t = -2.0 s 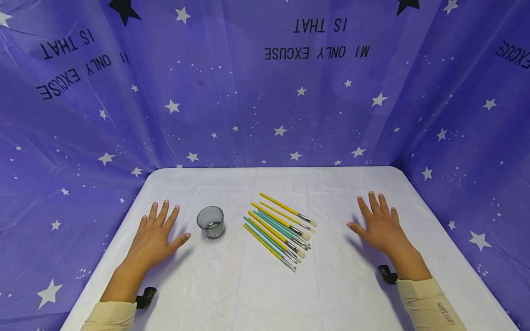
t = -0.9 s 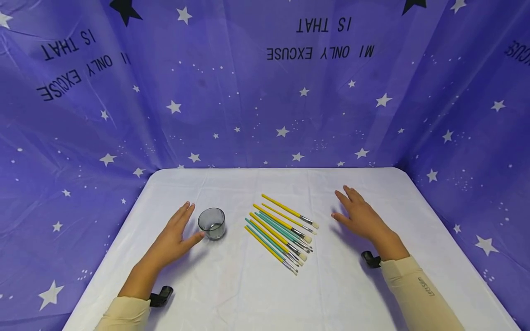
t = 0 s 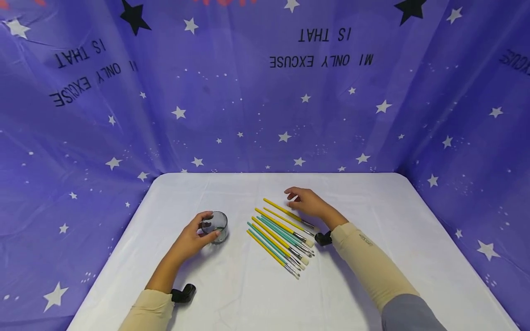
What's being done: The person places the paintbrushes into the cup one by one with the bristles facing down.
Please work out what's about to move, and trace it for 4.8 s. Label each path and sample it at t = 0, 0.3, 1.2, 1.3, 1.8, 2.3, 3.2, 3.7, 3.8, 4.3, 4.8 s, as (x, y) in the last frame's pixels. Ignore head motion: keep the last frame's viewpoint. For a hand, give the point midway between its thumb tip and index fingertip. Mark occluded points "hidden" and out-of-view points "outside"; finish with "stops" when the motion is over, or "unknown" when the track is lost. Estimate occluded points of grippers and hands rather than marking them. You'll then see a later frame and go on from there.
thick yellow paintbrush: (291, 214) (291, 214) (291, 214) (291, 214) (288, 212) (288, 213) (282, 209) (264, 211) (261, 210) (244, 193) (229, 188)
right hand: (286, 199) (280, 197) (267, 198) (267, 199) (266, 202) (267, 202) (262, 188) (253, 178) (253, 175) (246, 160) (236, 157)

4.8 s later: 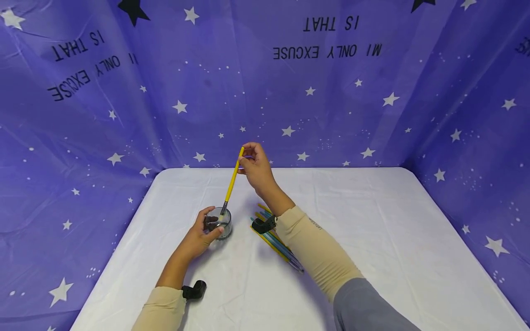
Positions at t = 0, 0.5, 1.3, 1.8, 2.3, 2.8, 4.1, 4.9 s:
thick yellow paintbrush: (232, 184) (224, 198) (219, 200) stops
thin yellow paintbrush: (294, 218) (294, 218) (294, 218) (294, 218) (294, 218) (294, 218) (292, 212) (267, 200)
right hand: (240, 153) (229, 168) (221, 176) (244, 186) (264, 193) (270, 203) (269, 199) (252, 177)

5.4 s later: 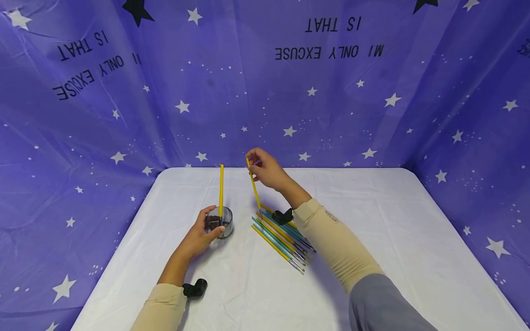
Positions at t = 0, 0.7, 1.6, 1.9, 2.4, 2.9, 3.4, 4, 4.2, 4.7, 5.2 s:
thin yellow paintbrush: (255, 190) (235, 179) (224, 200) stops
right hand: (246, 163) (234, 148) (224, 172) (219, 175) (219, 176) (243, 190) (260, 200) (262, 207) (263, 208) (264, 209) (263, 201)

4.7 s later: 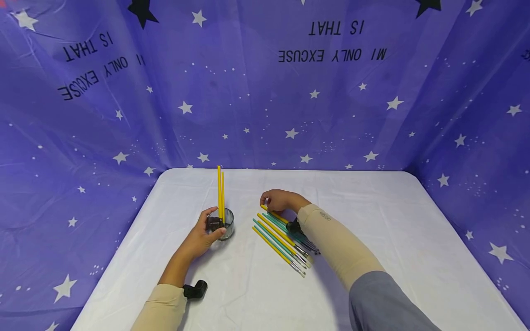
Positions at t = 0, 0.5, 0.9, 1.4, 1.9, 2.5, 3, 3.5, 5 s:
thick yellow paintbrush: (287, 222) (287, 218) (283, 212) (271, 207) (253, 200) (235, 185) (227, 194) (227, 200) (224, 201)
right hand: (265, 210) (265, 203) (261, 192) (252, 179) (245, 166) (238, 151) (229, 162) (226, 171) (259, 202)

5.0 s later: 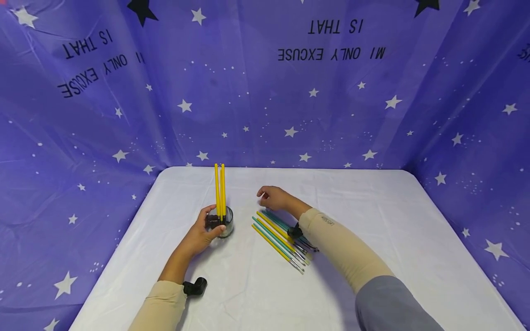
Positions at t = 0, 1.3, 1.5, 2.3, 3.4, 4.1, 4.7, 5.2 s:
teal paintbrush: (288, 227) (291, 228) (291, 228) (290, 225) (270, 206) (251, 193) (238, 182) (228, 195)
right hand: (258, 201) (270, 215) (270, 215) (271, 209) (258, 178) (249, 162) (243, 152) (229, 166)

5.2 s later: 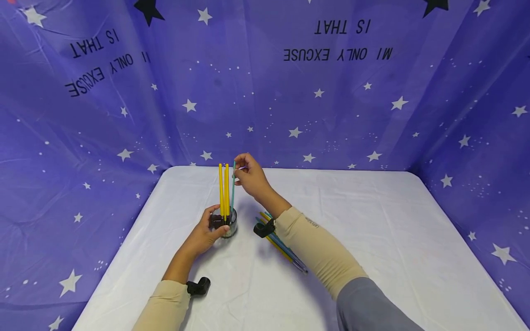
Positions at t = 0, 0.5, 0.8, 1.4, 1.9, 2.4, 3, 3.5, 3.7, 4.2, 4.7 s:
teal paintbrush: (292, 232) (292, 232) (292, 232) (292, 232) (292, 232) (292, 232) (292, 232) (293, 232) (294, 231) (294, 226) (286, 218)
right hand: (233, 166) (230, 175) (234, 182) (262, 200) (272, 215) (273, 218) (273, 219) (273, 218) (275, 214) (274, 203) (272, 188)

